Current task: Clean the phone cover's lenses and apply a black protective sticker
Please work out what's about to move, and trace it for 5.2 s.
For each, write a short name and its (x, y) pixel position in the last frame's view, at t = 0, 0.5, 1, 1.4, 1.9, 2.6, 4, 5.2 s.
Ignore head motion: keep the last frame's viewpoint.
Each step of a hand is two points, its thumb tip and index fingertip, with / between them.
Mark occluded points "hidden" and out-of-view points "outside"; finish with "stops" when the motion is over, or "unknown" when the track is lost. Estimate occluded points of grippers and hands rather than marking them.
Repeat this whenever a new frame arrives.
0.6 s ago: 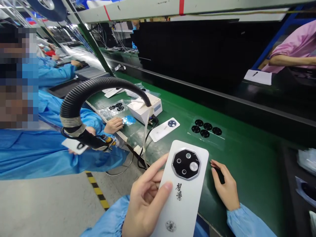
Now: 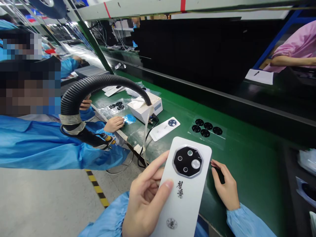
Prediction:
white phone back cover with black camera module: (182, 190) (182, 190) (171, 187) (119, 179) (118, 167) (164, 187) (171, 191) (170, 192)
left hand: (175, 177)/(169, 152) (174, 177)/(169, 153) (160, 176)/(157, 153) (115, 172)/(113, 161) (114, 163)/(114, 155) (148, 181)/(146, 155) (154, 184)/(151, 156) (152, 185)/(149, 156)

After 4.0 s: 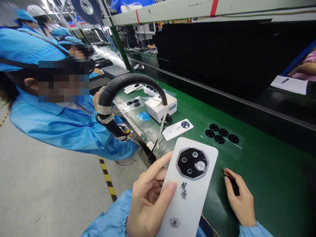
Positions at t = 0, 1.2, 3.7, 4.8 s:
white phone back cover with black camera module: (185, 191) (184, 192) (195, 160) (194, 173)
left hand: (176, 179)/(173, 153) (174, 179)/(171, 152) (194, 169)/(192, 148) unknown

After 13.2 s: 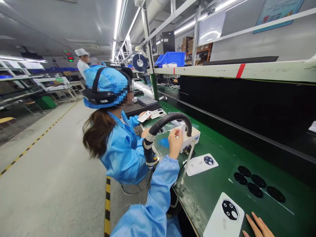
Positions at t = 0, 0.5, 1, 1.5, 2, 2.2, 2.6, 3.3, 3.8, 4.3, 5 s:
small white cleaning cloth: (180, 134) (220, 204) outside outside outside (246, 224) (229, 208) (227, 207) (227, 207) (233, 214) (228, 214)
left hand: (183, 131)/(181, 131) (214, 203)/(222, 204) outside outside/(234, 226) outside (223, 228)/(223, 211) (225, 228)/(221, 198) (226, 227)/(219, 196) stops

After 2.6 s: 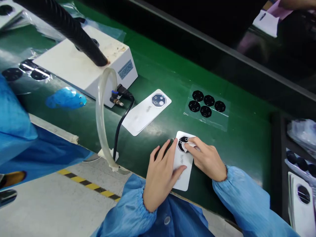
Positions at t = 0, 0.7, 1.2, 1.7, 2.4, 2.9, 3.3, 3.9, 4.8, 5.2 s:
small white cleaning cloth: (187, 145) (185, 145) (184, 145) (190, 149) (186, 152) (186, 151) (190, 151) (215, 143) (185, 153) (184, 153)
left hand: (183, 164)/(178, 141) (184, 163)/(176, 140) (184, 163)/(176, 140) (184, 164)/(176, 140) (183, 163)/(176, 140) (183, 163)/(177, 140) (183, 163)/(176, 140) (181, 163)/(174, 140) stops
right hand: (195, 148)/(184, 147) (192, 147)/(183, 145) (192, 147)/(182, 145) (201, 155)/(188, 151) (195, 156)/(186, 153) (197, 155)/(186, 152) (201, 156)/(187, 152) (214, 145)/(215, 142) (192, 159)/(184, 154) (191, 160)/(184, 153)

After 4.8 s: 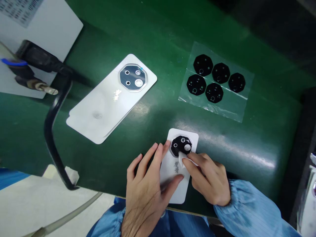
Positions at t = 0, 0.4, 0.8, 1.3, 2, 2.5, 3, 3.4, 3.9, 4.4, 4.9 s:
small white cleaning cloth: (183, 159) (182, 158) (204, 153) (184, 160) (184, 157) (202, 152) (183, 158) (199, 154) (192, 148) (179, 150) (220, 146)
right hand: (193, 168)/(181, 161) (191, 170)/(180, 160) (207, 158)/(198, 153) (197, 162)/(183, 160) (198, 162)/(182, 156) (204, 156)/(194, 151) (195, 166)/(181, 157) (200, 155)/(190, 154) (197, 151)/(185, 150) (192, 155)/(177, 149) (217, 147)/(213, 145)

